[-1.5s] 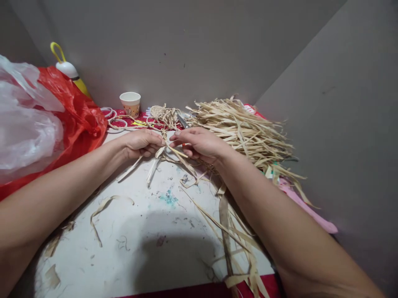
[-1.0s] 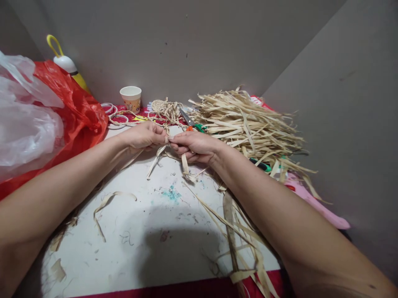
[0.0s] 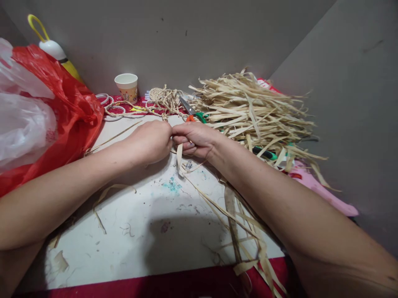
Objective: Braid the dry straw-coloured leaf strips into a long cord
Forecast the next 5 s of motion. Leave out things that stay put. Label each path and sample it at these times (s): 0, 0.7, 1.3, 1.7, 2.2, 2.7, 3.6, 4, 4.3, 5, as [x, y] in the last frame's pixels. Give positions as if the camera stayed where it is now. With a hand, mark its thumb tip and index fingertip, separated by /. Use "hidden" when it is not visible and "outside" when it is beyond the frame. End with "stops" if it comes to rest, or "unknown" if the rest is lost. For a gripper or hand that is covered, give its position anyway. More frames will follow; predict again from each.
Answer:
braided straw-coloured leaf cord: [167, 123] [166, 127] [165, 132] [166, 134] [164, 132] [163, 129] [167, 133] [165, 121] [163, 129] [167, 129]
left hand: [170, 143]/[165, 147] [166, 131]/[166, 137] [166, 138]/[167, 145] [169, 138]/[164, 142] [168, 138]/[160, 139] [170, 137]/[161, 135] [166, 140]/[163, 144] [171, 146]/[166, 152] [171, 165]/[174, 167] [170, 137]/[171, 142]
right hand: [168, 135]/[180, 133] [169, 134]/[169, 136] [166, 140]/[168, 144] [167, 144]/[173, 148] [168, 147]/[166, 153] [169, 142]/[178, 151] [169, 140]/[179, 140] [168, 139]/[180, 139] [168, 143]/[183, 140] [169, 138]/[171, 141]

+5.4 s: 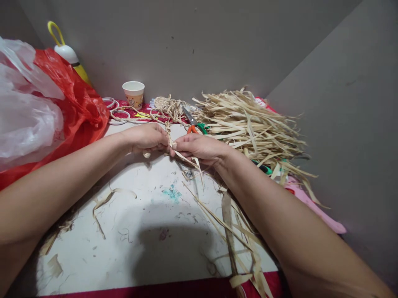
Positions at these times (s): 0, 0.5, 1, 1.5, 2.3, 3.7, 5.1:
left hand: [172, 148]/[172, 153] [174, 148]/[172, 153] [174, 147]/[166, 146] [173, 146]/[173, 146] [173, 148]/[172, 150] [174, 209]/[172, 214] [175, 150]/[174, 155]
right hand: [170, 150]/[173, 156] [176, 152]/[180, 157] [172, 159]/[173, 167] [176, 155]/[185, 167] [174, 147]/[183, 150] [173, 150]/[171, 152] [174, 153]/[175, 158]

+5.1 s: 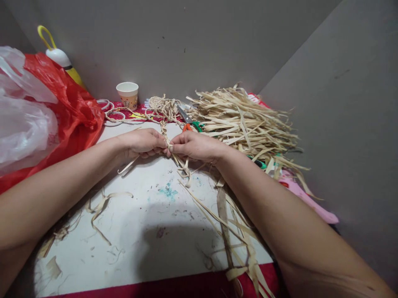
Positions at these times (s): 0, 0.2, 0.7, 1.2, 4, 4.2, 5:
loose bunch of long dry leaf strips: [230, 233] [230, 233] [230, 233] [230, 233] [230, 233] [230, 233] [226, 207]
left hand: [169, 149]/[168, 154] [170, 148]/[168, 153] [169, 149]/[164, 151] [170, 150]/[161, 147] [169, 148]/[163, 147] unknown
right hand: [169, 152]/[170, 157] [167, 153]/[172, 157] [171, 151]/[177, 160] [168, 164]/[171, 173] [135, 42]/[150, 69] [157, 185]/[172, 182] [211, 142]/[208, 140]

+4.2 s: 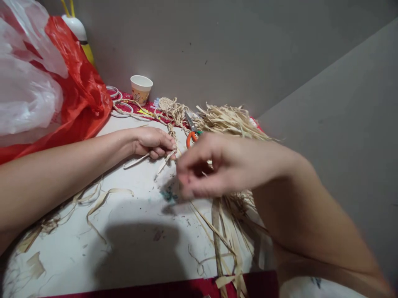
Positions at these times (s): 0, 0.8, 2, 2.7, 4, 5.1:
wide dry leaf strip: hidden hidden hidden hidden [263, 91] [253, 137]
loose bunch of long dry leaf strips: [221, 235] [223, 216] [241, 210] stops
right hand: [180, 189]/[193, 187] [218, 152]/[214, 150] [284, 49]/[274, 69] [249, 121]/[246, 118] [283, 96]/[275, 94] [258, 122]/[265, 121]

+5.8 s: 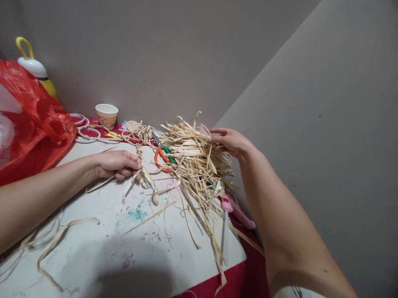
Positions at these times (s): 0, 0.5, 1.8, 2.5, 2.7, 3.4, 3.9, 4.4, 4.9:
wide dry leaf strip: [210, 151] [223, 152] [157, 195] [163, 200] [158, 205] [154, 203] [144, 204] [142, 205] [142, 202]
right hand: [209, 139]/[209, 131] [217, 137]/[219, 123] [145, 174]/[153, 186] [153, 164]/[156, 175] [147, 171]/[149, 180] [143, 178]/[143, 187] [152, 174]/[151, 179] [144, 168]/[151, 176] [142, 164]/[149, 169]

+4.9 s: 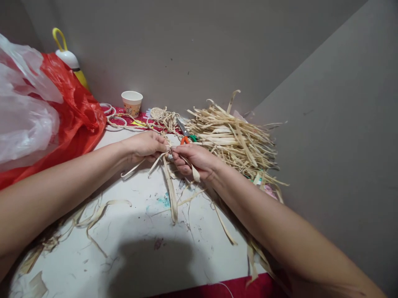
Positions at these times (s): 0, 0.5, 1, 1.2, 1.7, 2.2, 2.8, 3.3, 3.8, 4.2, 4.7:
wide dry leaf strip: [170, 189] [174, 200] [174, 205] [174, 206] [176, 192] [178, 189] [178, 189] [178, 194] [180, 194] [186, 182] [195, 178]
left hand: [172, 151]/[170, 154] [170, 161]/[168, 166] [170, 171]/[166, 176] [169, 175]/[166, 180] [169, 146]/[170, 150] [172, 157]/[168, 159] [174, 159]/[170, 163] [172, 160]/[169, 165] [176, 160]/[170, 162] [178, 156]/[168, 156] [172, 161]/[168, 163]
right hand: [170, 151]/[177, 156] [170, 157]/[174, 164] [171, 157]/[183, 166] [169, 159]/[182, 168] [172, 154]/[175, 159] [171, 156]/[172, 162] [172, 161]/[179, 170] [173, 166]/[173, 173] unknown

